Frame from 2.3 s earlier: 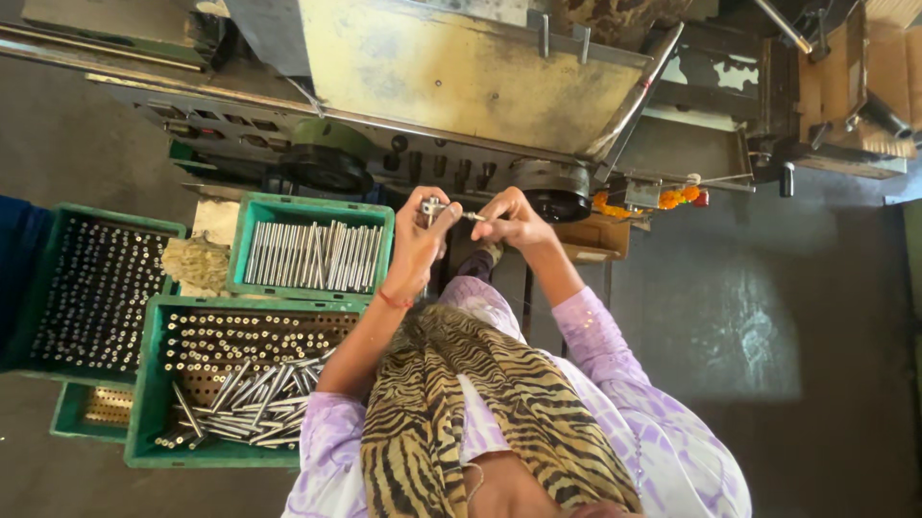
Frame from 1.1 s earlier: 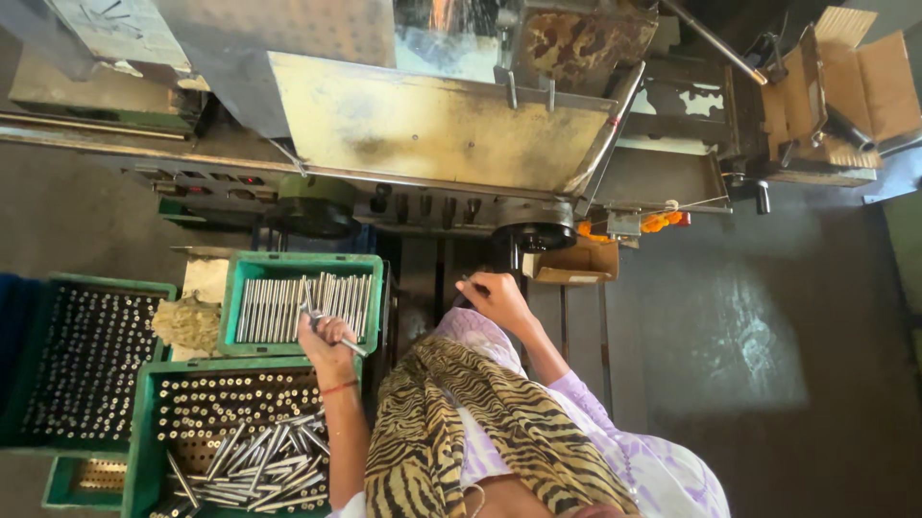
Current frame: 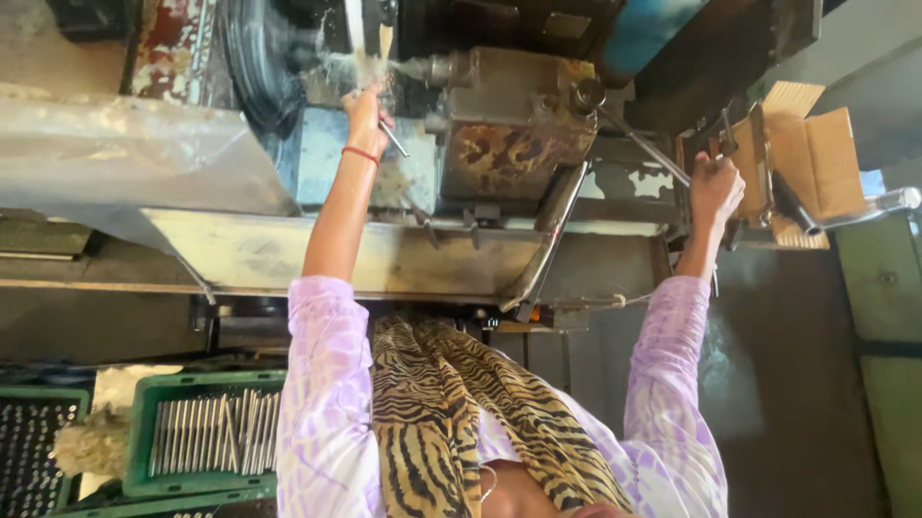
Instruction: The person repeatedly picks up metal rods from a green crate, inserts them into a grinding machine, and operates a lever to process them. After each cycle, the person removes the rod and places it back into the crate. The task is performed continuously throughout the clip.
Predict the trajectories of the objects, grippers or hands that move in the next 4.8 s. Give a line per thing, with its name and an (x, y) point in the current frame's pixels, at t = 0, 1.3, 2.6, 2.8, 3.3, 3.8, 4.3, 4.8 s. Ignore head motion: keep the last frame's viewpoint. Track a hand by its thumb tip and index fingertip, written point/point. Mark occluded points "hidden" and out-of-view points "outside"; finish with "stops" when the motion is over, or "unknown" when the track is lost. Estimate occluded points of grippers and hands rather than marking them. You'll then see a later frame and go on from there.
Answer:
steel rod: (389, 135) (385, 117) (365, 77) (368, 79) (364, 73) (363, 65) (365, 60) hidden
steel rod: (367, 65) (367, 65) (360, 81) (365, 85) (358, 80) (356, 74) (357, 98) (281, 299)
ring-shaped metal drive clamp: (356, 95) (348, 81) (335, 66) (341, 69) (331, 61) (327, 58) hidden hidden
ring-shaped metal drive clamp: (326, 60) (326, 60) (325, 71) (324, 78) (321, 70) (318, 67) (318, 56) (282, 295)
left hand: (382, 67)/(366, 75) (366, 53)/(353, 50) (365, 46)/(335, 44) (364, 52)/(345, 50) (356, 49)/(327, 45) (355, 42)/(321, 40) (343, 45)/(347, 59) (304, 281)/(282, 298)
right hand: (699, 137)/(708, 157) (702, 149)/(694, 178) (708, 150)/(700, 176) (708, 150)/(699, 178) (708, 148)/(699, 174) (692, 162)/(699, 168) (585, 314)/(571, 316) (531, 305)/(525, 302)

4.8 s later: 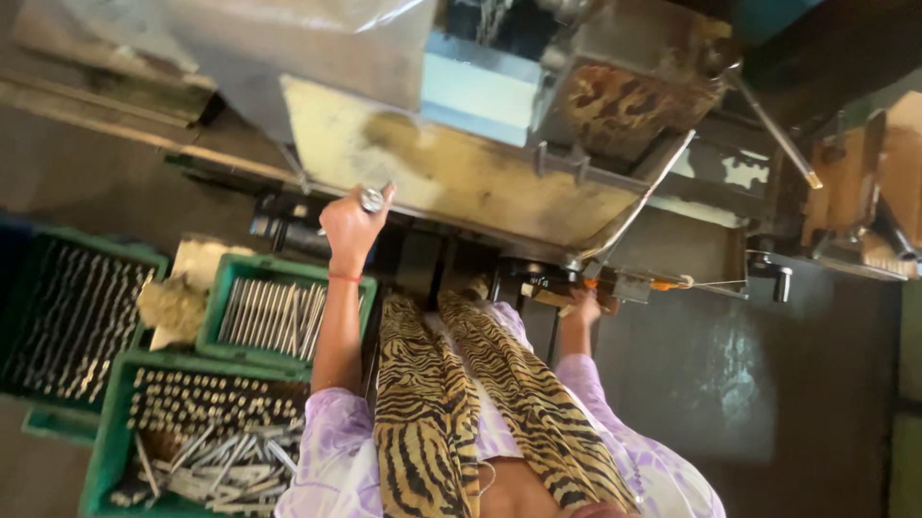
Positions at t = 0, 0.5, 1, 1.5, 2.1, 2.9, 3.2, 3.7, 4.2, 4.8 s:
steel rod: (370, 201) (302, 277) (272, 321) (304, 300) hidden hidden hidden hidden hidden hidden
steel rod: hidden hidden hidden hidden hidden hidden (260, 388) (375, 301) (393, 340) (388, 324)
ring-shaped metal drive clamp: (372, 199) (302, 275) (270, 321) (281, 274) (417, 289) (410, 310) (395, 312) (381, 290) (400, 327) (393, 310)
small metal wrench key: hidden (336, 269) (305, 295) (337, 273) (462, 323) (455, 321) (436, 316) (417, 296) (428, 310) (434, 319)
left hand: (395, 189)/(371, 201) (318, 251)/(320, 276) (278, 289)/(284, 320) (312, 292)/(310, 296) (296, 345)/(296, 337) (269, 371)/(273, 374) (235, 372)/(237, 372) (387, 303)/(382, 278) (410, 346)/(396, 325) (416, 320)/(404, 308)
right hand: (596, 266)/(589, 263) (337, 252)/(340, 272) (307, 286)/(296, 292) (327, 270)/(323, 264) (458, 294)/(454, 287) (441, 319)/(441, 308) (423, 317)/(423, 308) (417, 300)/(413, 288) (436, 294)/(423, 317) (431, 326)/(440, 315)

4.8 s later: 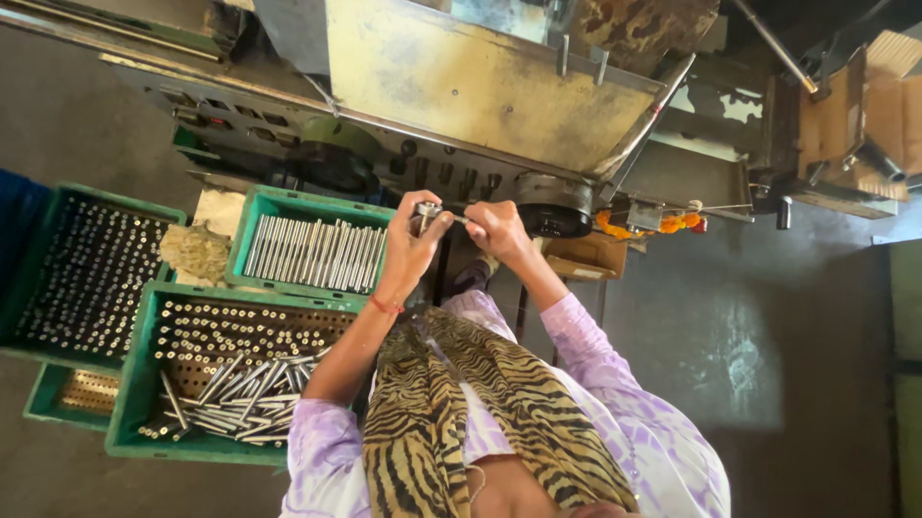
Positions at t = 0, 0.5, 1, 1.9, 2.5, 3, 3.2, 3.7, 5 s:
steel rod: (424, 222) (432, 217) (418, 233) (414, 258) (462, 231) (432, 239) (432, 239) (444, 234) outside
ring-shaped metal drive clamp: (426, 210) (438, 205) (426, 190) (429, 208) (468, 194) (435, 190) (437, 191) (464, 190) outside
long steel lever: (775, 46) (775, 46) (775, 46) (775, 46) (775, 46) (775, 46) (775, 46) (775, 46) (765, 28)
small metal wrench key: (465, 220) (479, 226) (476, 231) (461, 219) (434, 285) (473, 201) (475, 202) (496, 210) (813, 66)
left hand: (450, 217)/(438, 205) (460, 218)/(456, 208) (440, 191)/(444, 188) (446, 213)/(447, 218) (494, 209)/(485, 197) (448, 186)/(450, 200) (451, 186)/(449, 204) (477, 195)/(476, 201) outside
right hand: (463, 225)/(470, 217) (478, 235)/(478, 250) (456, 246)/(459, 246) (462, 227)/(467, 216) (423, 307)/(416, 302) (478, 208)/(482, 197) (481, 207)/(488, 197) (491, 224)/(491, 232) (802, 38)/(815, 57)

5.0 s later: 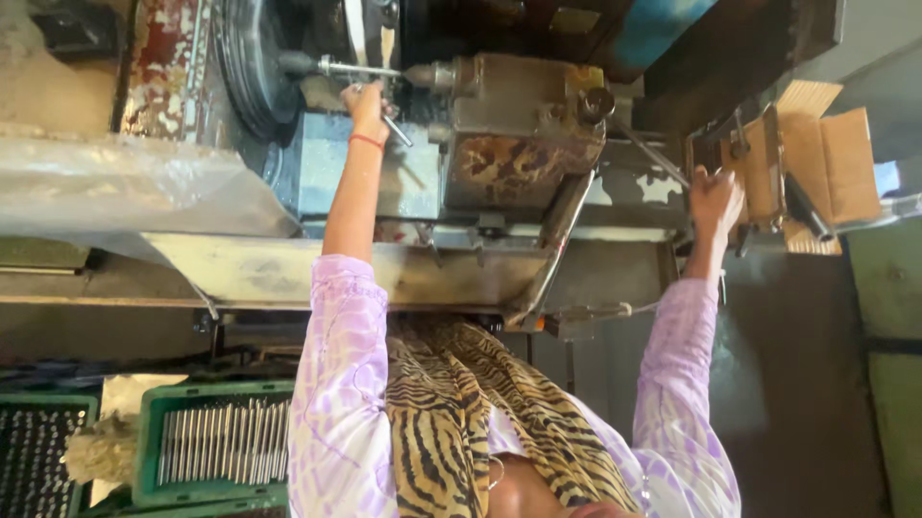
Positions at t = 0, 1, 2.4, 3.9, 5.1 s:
steel rod: (360, 69) (378, 83) (345, 80) (278, 309) (195, 470)
steel rod: (389, 125) (391, 81) (360, 69) hidden hidden
ring-shaped metal drive clamp: (326, 65) (339, 64) (310, 76) (280, 303) (195, 468)
ring-shaped metal drive clamp: (356, 91) (353, 61) (320, 63) hidden hidden
long steel lever: (655, 155) (651, 152) (653, 159) (669, 174) (669, 174)
small metal wrench key: (715, 174) hidden hidden hidden (233, 433)
left hand: (385, 65)/(360, 64) (386, 55)/(354, 42) (351, 41)/(309, 44) (302, 293)/(289, 307) (197, 434)/(210, 463)
right hand: (698, 148)/(716, 163) (716, 159)/(708, 182) (693, 191)/(699, 202) (578, 315)/(566, 322) (218, 437)/(216, 435)

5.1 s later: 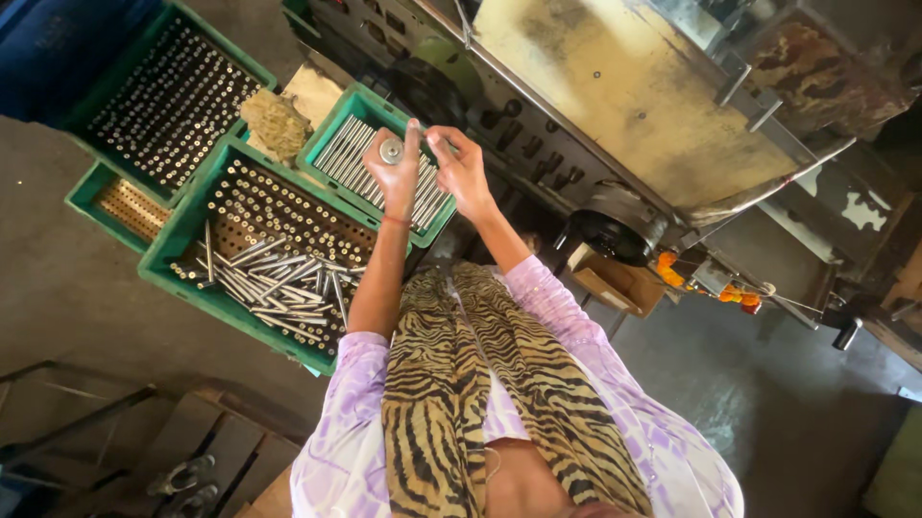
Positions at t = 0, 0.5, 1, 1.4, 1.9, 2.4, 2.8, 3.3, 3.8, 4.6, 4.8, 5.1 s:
steel rod: (390, 151) (410, 169) hidden hidden hidden hidden hidden hidden hidden hidden hidden hidden
steel rod: hidden hidden hidden hidden (381, 205) (488, 185) (496, 178) (480, 214) (508, 195) (520, 227) (518, 228) (506, 222)
ring-shaped metal drive clamp: (390, 150) (460, 105) (521, 182) (518, 197) (479, 185) (497, 178) (496, 173) (508, 172) (513, 186) (540, 189) (536, 192) (532, 182)
small metal wrench key: (439, 141) (512, 127) (556, 204) (551, 216) (517, 199) (528, 187) (535, 184) (538, 199) (546, 213) (574, 233) (574, 229) (562, 213)
left hand: (415, 121)/(403, 154) (421, 173)/(421, 174) (374, 196)/(373, 201) (334, 202)/(338, 209) (360, 165)/(369, 155) (511, 190)/(504, 165) (526, 185)/(518, 166) (527, 181)/(524, 180) (541, 200)/(531, 188) (562, 201)/(556, 191) (563, 204)/(555, 197) (560, 198)/(547, 196)
right hand: (432, 133)/(424, 135) (500, 123)/(499, 114) (548, 196)/(549, 191) (540, 211)/(542, 205) (509, 197)/(507, 189) (542, 190)/(527, 189) (558, 183)/(535, 200) (538, 199)/(543, 194) (543, 215)/(548, 209) (573, 253)/(570, 246) (571, 249)/(569, 245) (566, 228)/(554, 234)

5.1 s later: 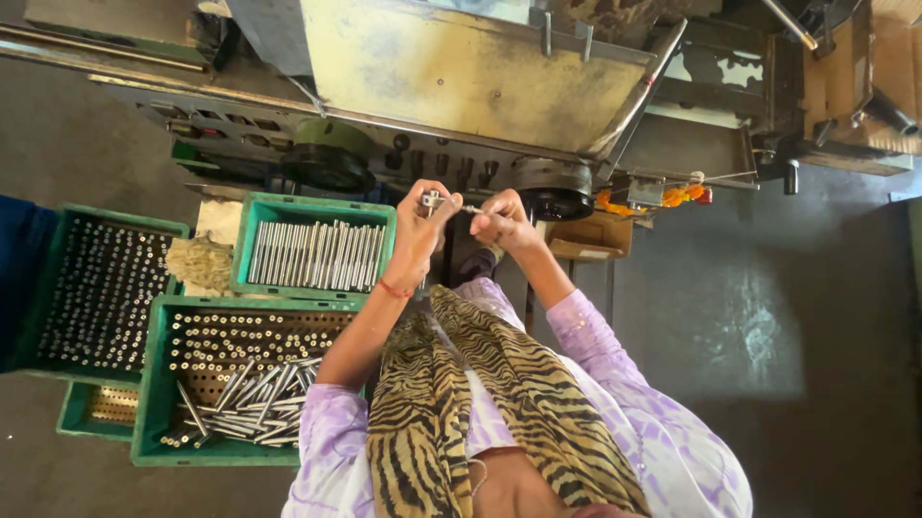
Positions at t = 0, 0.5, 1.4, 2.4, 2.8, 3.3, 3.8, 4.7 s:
steel rod: (425, 245) (407, 270) (440, 118) outside outside outside outside outside
ring-shaped metal drive clamp: (431, 199) (402, 217) (437, 55) outside outside outside outside outside
long steel lever: (789, 23) (789, 23) (789, 23) (742, 15) stops
small metal wrench key: (474, 210) (480, 234) hidden hidden hidden hidden hidden hidden
left hand: (459, 200)/(447, 204) (404, 215)/(407, 216) (446, 57)/(441, 55) outside outside outside outside outside
right hand: (483, 221)/(478, 231) (462, 227)/(467, 235) (634, 55)/(632, 63) (809, 5)/(794, 42) (809, 8)/(794, 41) (810, 10)/(794, 45) stops

